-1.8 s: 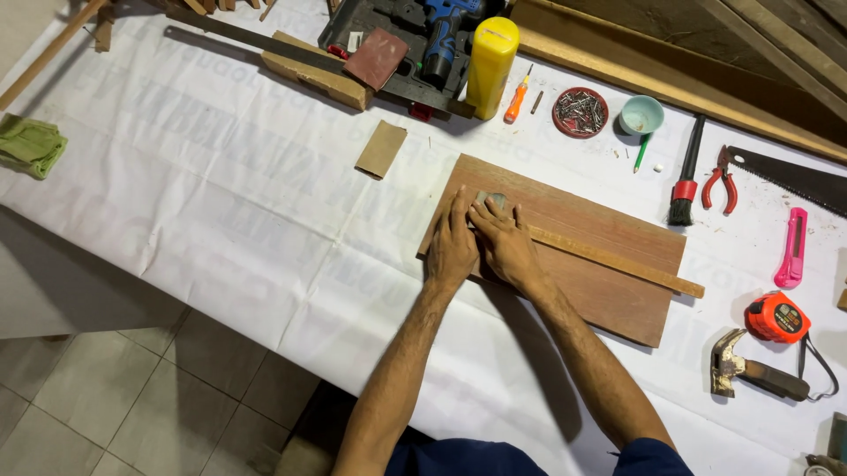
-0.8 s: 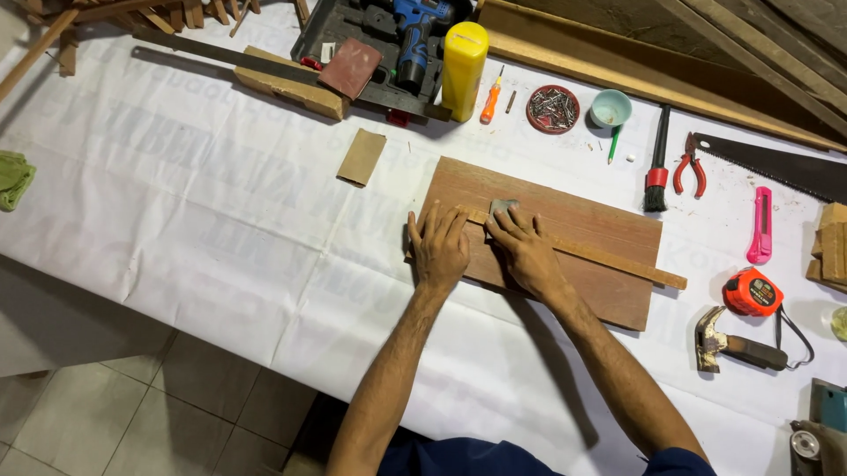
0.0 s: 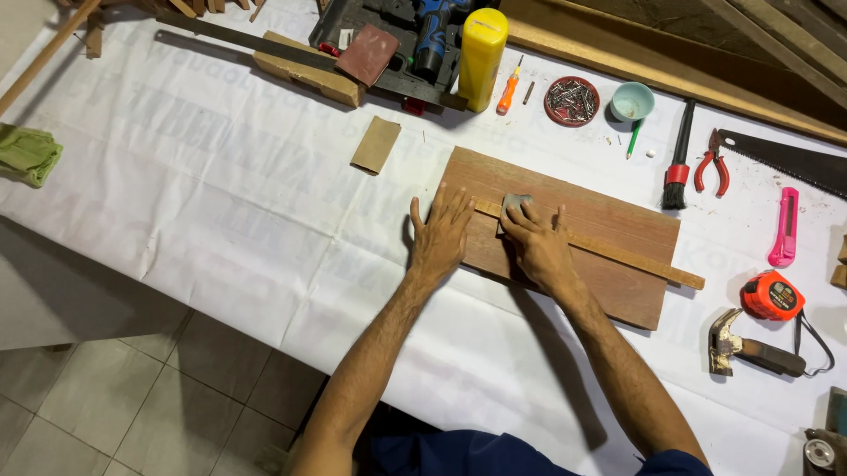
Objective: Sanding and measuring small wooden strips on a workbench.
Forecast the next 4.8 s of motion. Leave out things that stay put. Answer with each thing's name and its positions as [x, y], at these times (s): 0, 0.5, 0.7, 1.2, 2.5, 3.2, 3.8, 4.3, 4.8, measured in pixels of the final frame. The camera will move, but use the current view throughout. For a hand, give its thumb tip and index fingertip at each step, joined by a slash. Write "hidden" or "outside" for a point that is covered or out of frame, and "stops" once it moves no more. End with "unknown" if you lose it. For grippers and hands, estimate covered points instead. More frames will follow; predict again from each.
thin brown wooden strip: [580, 241] [580, 243] [583, 245] [584, 246] [594, 266] [590, 271] [590, 270] [593, 275] [587, 267]
gray and maroon sandpaper piece: [515, 212] [492, 200] [521, 213] [495, 200] [692, 287] [708, 308] [707, 306] [717, 314] [620, 273]
left hand: [462, 226]/[471, 201] [467, 214]/[476, 204] [464, 217]/[474, 205] [467, 214]/[474, 204] [585, 275]/[592, 268] [585, 280]/[592, 274] [590, 279]/[596, 273] [589, 282]/[596, 277] [578, 269]/[582, 256]
right hand: [508, 241]/[501, 219] [491, 232]/[478, 210] [521, 246]/[510, 225] [484, 228]/[480, 208] [665, 301]/[670, 281] [681, 313]/[691, 296] [683, 317]/[695, 292] [694, 326]/[698, 303] [597, 291]/[599, 272]

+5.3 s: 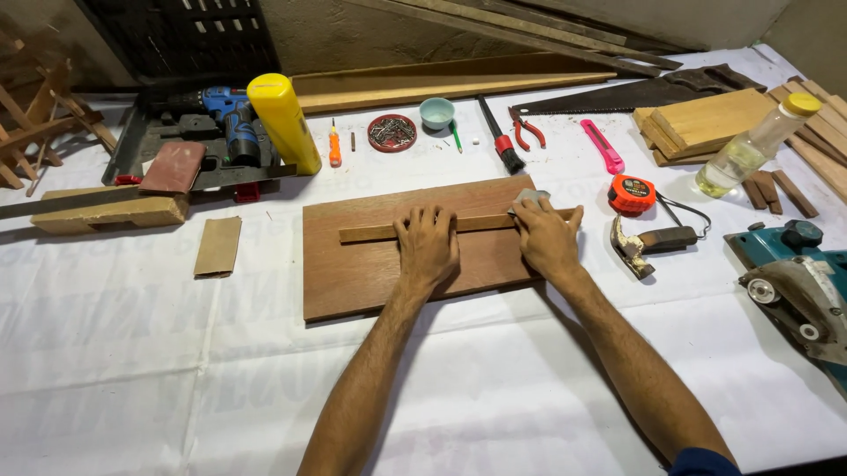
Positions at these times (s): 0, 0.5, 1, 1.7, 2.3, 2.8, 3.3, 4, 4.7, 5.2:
gray and maroon sandpaper piece: [531, 204] [524, 210] [497, 217] [499, 216] [422, 210] [351, 207] [354, 204] [455, 206] [570, 206] [543, 206]
left hand: [453, 232]/[450, 219] [457, 235]/[453, 225] [461, 235]/[452, 230] [454, 237]/[451, 231] [350, 228]/[339, 228] [333, 231]/[327, 211] [337, 241]/[334, 217] [405, 229]/[404, 215] [473, 223]/[475, 220] [474, 226]/[474, 217]
right hand: [519, 220]/[514, 205] [510, 228]/[505, 217] [494, 245]/[483, 226] [496, 244]/[484, 225] [427, 240]/[409, 223] [356, 237]/[339, 223] [366, 235]/[340, 219] [456, 235]/[445, 221] [562, 229]/[554, 212] [543, 233]/[529, 214]

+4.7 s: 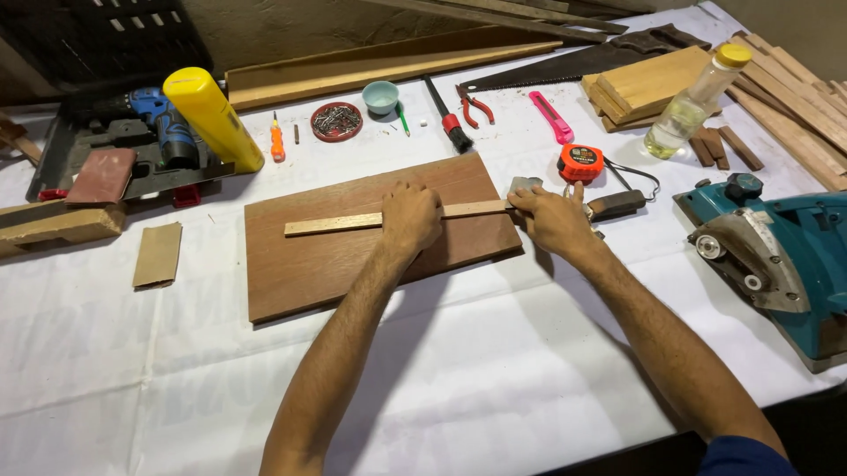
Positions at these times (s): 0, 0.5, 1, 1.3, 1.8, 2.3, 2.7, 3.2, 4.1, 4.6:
thin brown wooden strip: [413, 216] [408, 217] [406, 216] [407, 216] [406, 215] [401, 214] [403, 213] [408, 213] [398, 218] [394, 217]
gray and maroon sandpaper piece: [525, 190] [499, 193] [483, 194] [489, 194] [467, 192] [515, 188] [465, 192] [471, 192] [317, 214] [291, 213]
left hand: [430, 215]/[433, 213] [432, 218]/[431, 210] [436, 219]/[434, 209] [438, 218]/[435, 207] [436, 217]/[435, 208] [431, 213]/[431, 212] [435, 216]/[429, 212] [437, 213]/[432, 212] [271, 230]/[269, 216] [268, 239]/[265, 222]
right hand: [520, 214]/[511, 197] [501, 220]/[486, 201] [478, 219]/[466, 197] [492, 222]/[476, 199] [464, 227]/[454, 203] [517, 218]/[500, 197] [468, 221]/[453, 200] [468, 225]/[457, 202] [328, 239]/[304, 229] [312, 239]/[285, 234]

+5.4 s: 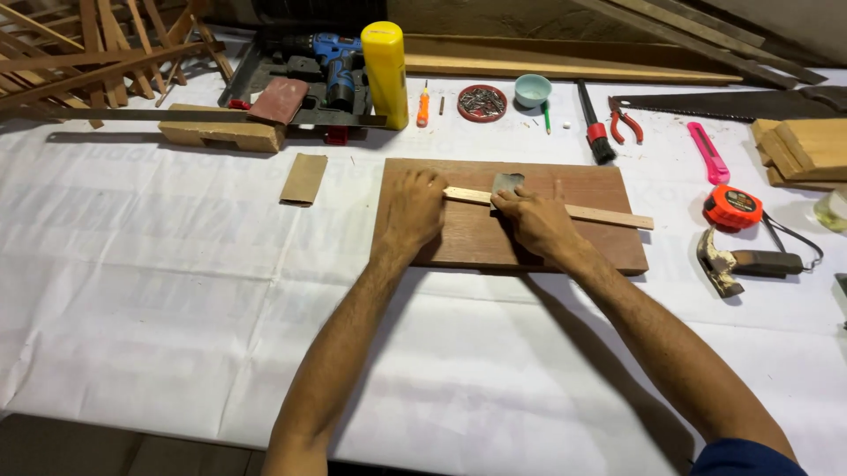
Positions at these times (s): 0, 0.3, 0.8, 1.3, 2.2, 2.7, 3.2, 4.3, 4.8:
thin brown wooden strip: [532, 206] [534, 205] [536, 196] [539, 187] [534, 185] [532, 186] [504, 189] [527, 203] [401, 201]
gray and maroon sandpaper piece: [507, 188] [557, 198] [608, 200] [573, 189] [591, 190] [596, 195] [459, 179] [529, 168] [528, 177]
left hand: [436, 199]/[439, 188] [522, 212]/[521, 203] [526, 200]/[529, 199] [532, 197]/[531, 196] [525, 198]/[542, 192] [528, 196]/[546, 187] [405, 186]/[413, 173] [464, 201]/[466, 191] [369, 196]/[372, 185]
right hand: [511, 213]/[494, 198] [559, 228]/[543, 213] [610, 234]/[595, 212] [574, 220]/[561, 200] [596, 223]/[576, 202] [600, 225]/[581, 206] [467, 205]/[444, 190] [528, 207]/[524, 186] [481, 215]/[473, 197]

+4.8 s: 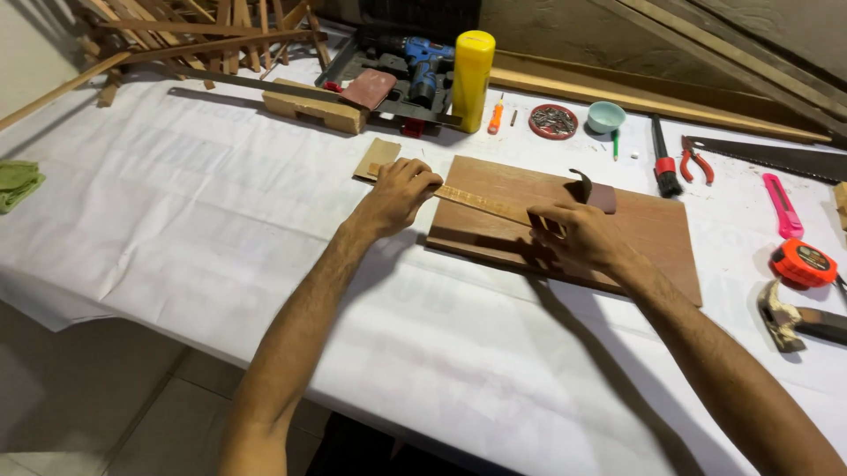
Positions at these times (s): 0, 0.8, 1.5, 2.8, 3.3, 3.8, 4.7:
thin brown wooden strip: [474, 201] [254, 141] [225, 120] [241, 136] [241, 136] [241, 136] hidden
left hand: [433, 194]/[439, 184] [277, 168]/[272, 145] [278, 175]/[277, 158] [363, 183]/[369, 168] [527, 223]/[538, 209] [713, 285]/[728, 274] [781, 315]/[792, 304]
right hand: [536, 233]/[532, 214] [328, 181]/[328, 170] [305, 165]/[311, 149] [402, 185]/[401, 166] [565, 234]/[567, 216] [774, 325]/[776, 304] outside

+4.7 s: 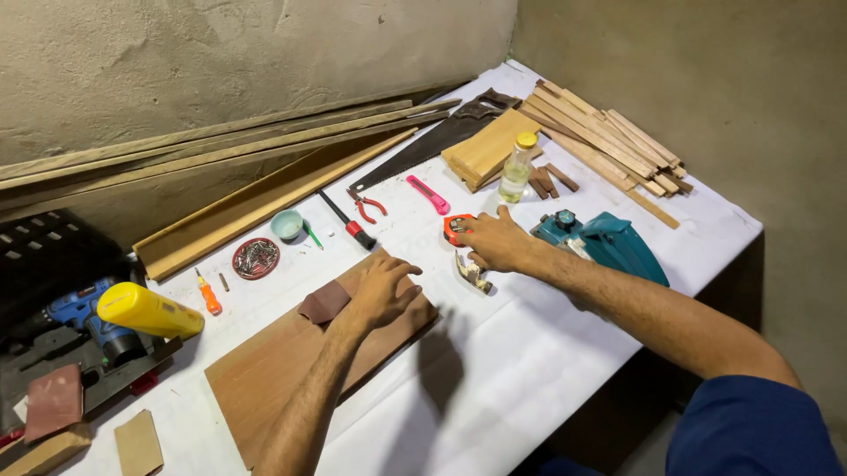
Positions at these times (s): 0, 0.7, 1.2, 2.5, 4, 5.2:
thin pale wooden strip: hidden hidden hidden [593, 119] [577, 122] [534, 83]
left hand: [418, 292]/[419, 277] [489, 244]/[491, 234] [577, 188]/[576, 183] [609, 181]/[608, 167] [602, 176]/[602, 149] [573, 98]/[582, 89]
right hand: [475, 260]/[461, 242] [549, 202]/[542, 192] [602, 163]/[595, 145] [625, 136]/[619, 140] [620, 146]/[617, 145] [608, 118]/[610, 136]

